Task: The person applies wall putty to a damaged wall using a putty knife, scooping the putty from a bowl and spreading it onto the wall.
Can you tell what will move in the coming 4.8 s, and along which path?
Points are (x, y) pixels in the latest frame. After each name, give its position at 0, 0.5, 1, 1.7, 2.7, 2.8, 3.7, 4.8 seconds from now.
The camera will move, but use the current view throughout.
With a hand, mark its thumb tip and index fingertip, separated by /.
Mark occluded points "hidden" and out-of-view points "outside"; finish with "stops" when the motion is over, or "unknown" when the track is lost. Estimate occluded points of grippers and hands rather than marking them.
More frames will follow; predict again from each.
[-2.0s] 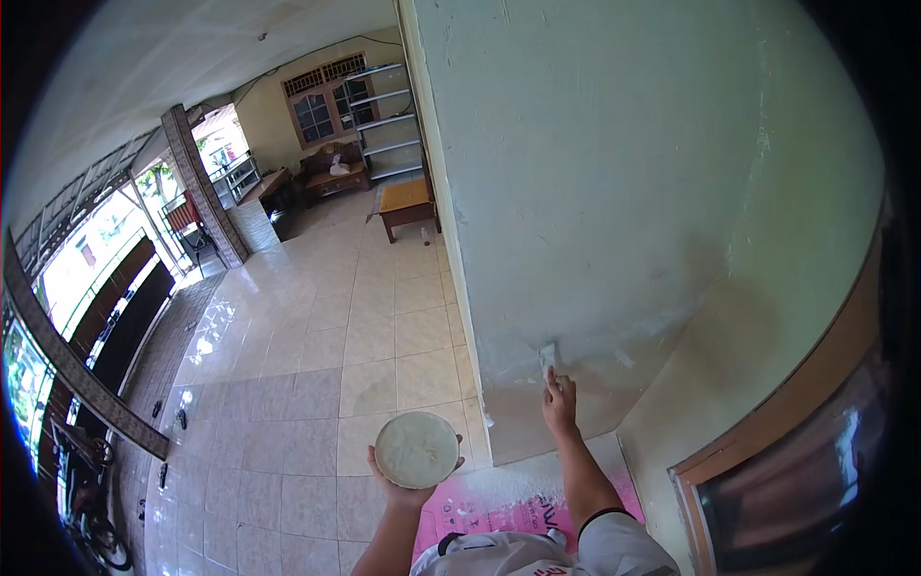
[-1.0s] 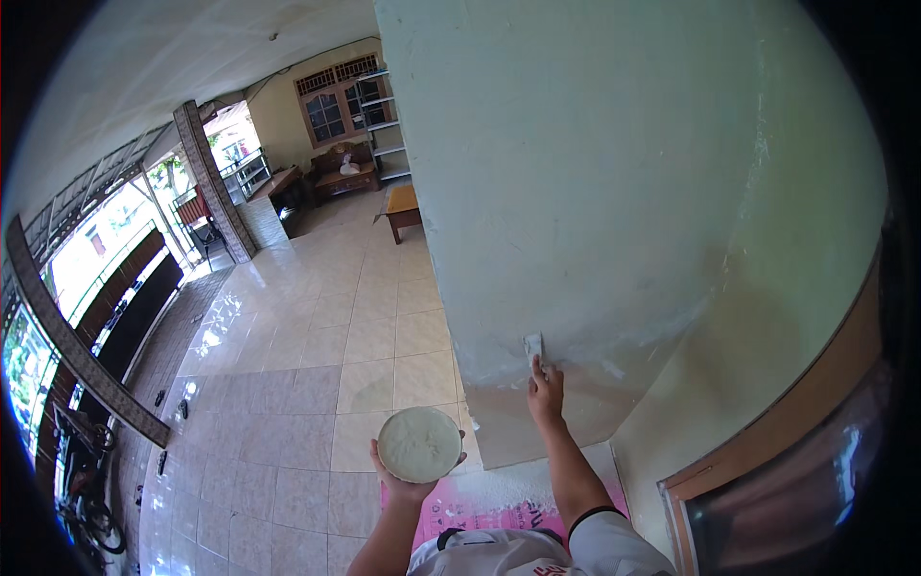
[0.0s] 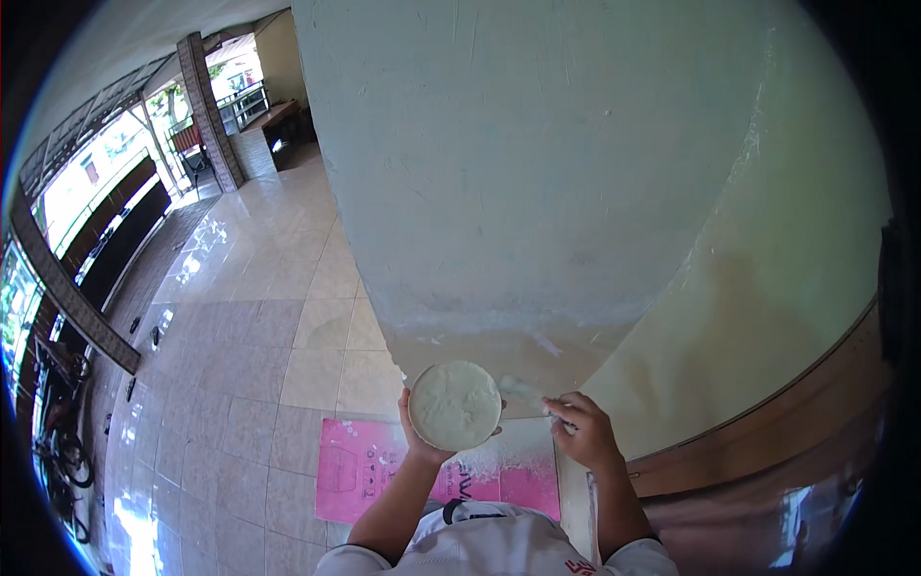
round bowl of putty: (455, 406) (462, 401) (472, 398) (469, 394) (480, 395) (482, 395) (478, 396) (509, 384)
putty knife: (535, 399) (508, 425) (515, 421) (514, 421) (535, 413) (538, 413) (524, 419) (548, 391)
left hand: (400, 387)/(467, 369) (410, 389)/(461, 366) (418, 384)/(469, 361) (418, 380)/(477, 358) (426, 380)/(481, 360) (428, 379)/(485, 358) (428, 379)/(485, 359) (464, 361)/(521, 351)
right hand: (557, 423)/(546, 401) (538, 444)/(529, 427) (547, 439)/(538, 424) (544, 436)/(538, 424) (565, 423)/(551, 416) (566, 426)/(554, 413) (561, 435)/(547, 421) (578, 421)/(573, 392)

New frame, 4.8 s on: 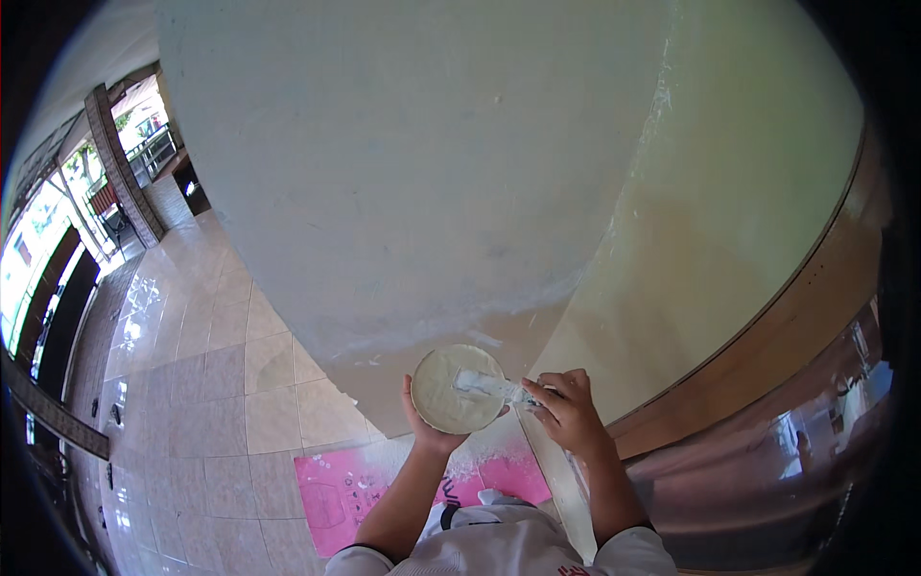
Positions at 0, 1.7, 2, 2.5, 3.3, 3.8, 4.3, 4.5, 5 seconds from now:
round bowl of putty: (458, 389) (418, 412) (422, 410) (418, 415) (417, 414) (412, 413) (426, 411) (445, 400) (451, 399)
putty knife: (498, 387) (530, 307) (526, 320) (522, 309) (527, 318) (533, 298) (526, 359) (524, 362) (507, 383)
left hand: (406, 376)/(461, 353) (366, 423)/(403, 378) (368, 422)/(408, 377) (366, 428)/(405, 381) (366, 429)/(400, 381) (363, 430)/(396, 380) (374, 426)/(409, 378) (394, 406)/(433, 364) (394, 404)/(434, 366)
right hand: (536, 409)/(522, 383) (525, 328)/(531, 303) (523, 338)/(526, 317) (520, 332)/(523, 310) (524, 337)/(528, 315) (526, 320)/(535, 298) (531, 385)/(531, 365) (546, 371)/(538, 349) (542, 400)/(529, 387)

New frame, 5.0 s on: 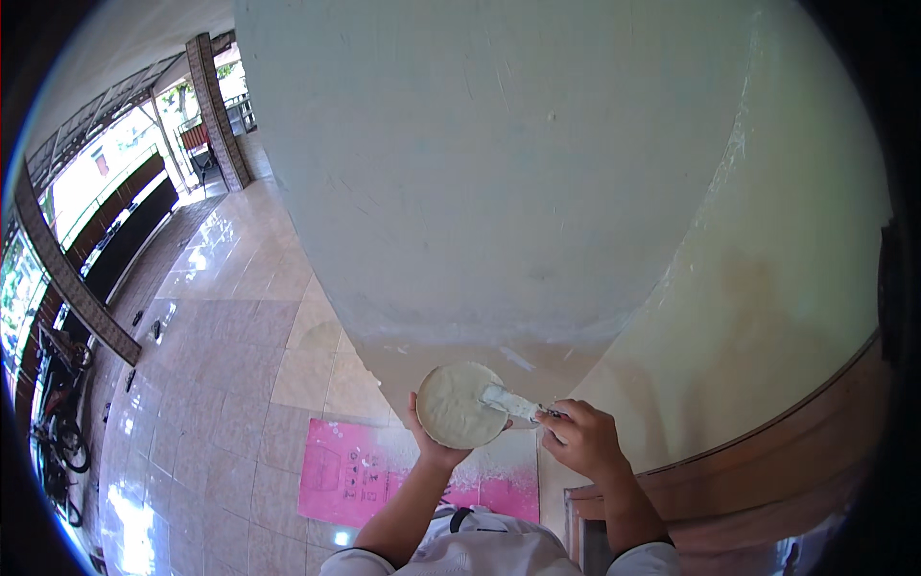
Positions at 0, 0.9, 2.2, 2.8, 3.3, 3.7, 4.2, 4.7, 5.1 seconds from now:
round bowl of putty: (462, 405) (445, 408) (459, 396) (450, 385) (433, 385) stops
putty knife: (518, 406) (467, 404) (499, 409) (597, 343) (586, 343) (581, 346) (593, 337) (598, 326) (606, 324)
left hand: (406, 393)/(457, 369) (387, 394)/(439, 374) (402, 377)/(458, 359) (399, 369)/(460, 349) (378, 374)/(432, 350) (379, 378)/(430, 349) stops
right hand: (547, 432)/(538, 416) (487, 440)/(479, 422) (534, 450)/(524, 420) (583, 370)/(600, 343) (568, 369)/(584, 343) (567, 369)/(580, 344) (576, 354)/(593, 330) (579, 349)/(597, 325) (587, 349)/(606, 326)

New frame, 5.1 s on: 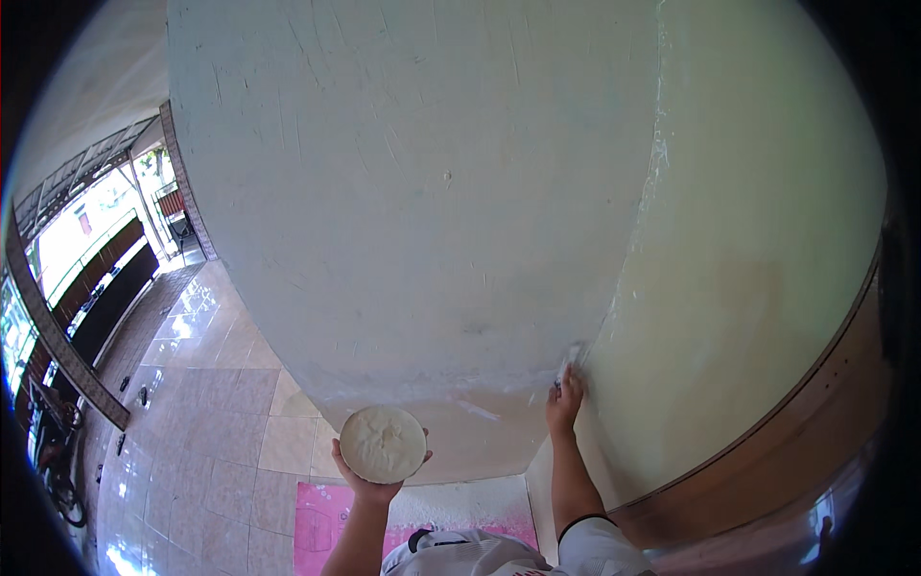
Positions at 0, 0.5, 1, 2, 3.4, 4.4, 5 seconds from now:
round bowl of putty: (383, 444) (383, 448) (383, 450) (399, 467) (399, 463) (412, 465) (438, 460)
putty knife: (568, 363) (554, 368) (544, 379) (472, 463) (433, 467) (462, 470) (497, 463)
left hand: (330, 439)/(377, 409) (331, 443)/(375, 413) (328, 444)/(378, 415) (344, 450)/(405, 430) (347, 444)/(402, 427) (358, 444)/(415, 429) (381, 437)/(445, 420)
right hand: (553, 391)/(568, 365) (543, 394)/(554, 365) (533, 401)/(542, 375) (505, 485)/(489, 466) (461, 496)/(453, 476) (491, 495)/(485, 478) (539, 482)/(517, 464)

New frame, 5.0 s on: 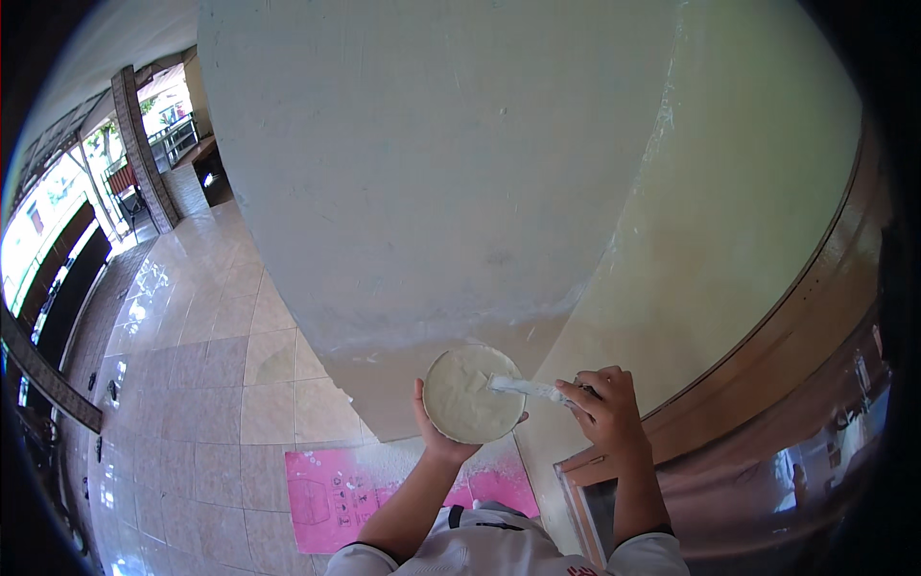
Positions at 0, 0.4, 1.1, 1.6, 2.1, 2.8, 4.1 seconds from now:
round bowl of putty: (473, 395) (478, 376) (469, 391) (455, 403) (453, 411) (450, 417) (452, 418)
putty knife: (534, 389) (532, 378) (568, 306) (562, 307) (551, 309) (555, 324) (550, 322)
left hand: (413, 379)/(473, 354) (421, 366)/(474, 341) (420, 386)/(467, 358) (407, 404)/(447, 373) (404, 412)/(443, 381) (400, 419)/(440, 387) (405, 420)/(441, 389)
right hand: (572, 403)/(557, 385) (566, 399)/(552, 372) (557, 333)/(571, 310) (549, 333)/(560, 310) (542, 332)/(551, 308) (548, 341)/(557, 321) (539, 343)/(548, 320)

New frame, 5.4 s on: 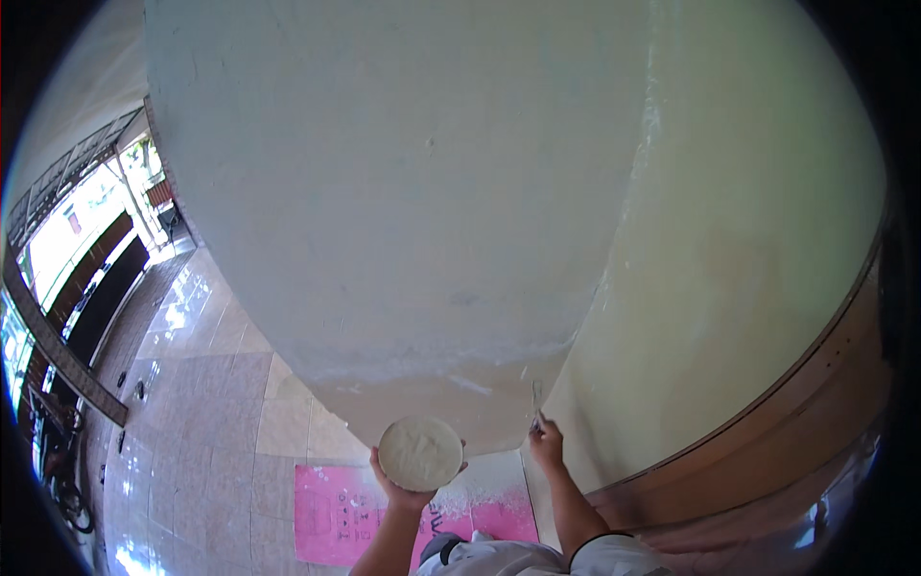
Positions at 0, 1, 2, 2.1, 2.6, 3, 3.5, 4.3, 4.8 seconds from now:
round bowl of putty: (420, 454) (401, 444) (398, 444) (397, 444) (403, 447) (411, 441) (410, 435) (402, 455) (412, 459)
putty knife: (537, 405) (454, 434) (436, 455) (436, 458) (449, 459) (458, 455) (567, 355) (561, 347) (559, 357)
left hand: (369, 449)/(417, 421) (350, 427)/(407, 409) (349, 424)/(406, 410) (347, 423)/(407, 410) (353, 425)/(408, 411) (362, 420)/(425, 406) (358, 416)/(419, 401) (352, 449)/(402, 424) (361, 455)/(410, 428)
right hand: (531, 431)/(537, 410) (490, 457)/(476, 431) (466, 482)/(454, 462) (469, 482)/(456, 461) (480, 482)/(473, 466) (498, 481)/(473, 456) (554, 381)/(568, 356) (546, 370)/(561, 348) (547, 377)/(558, 356)

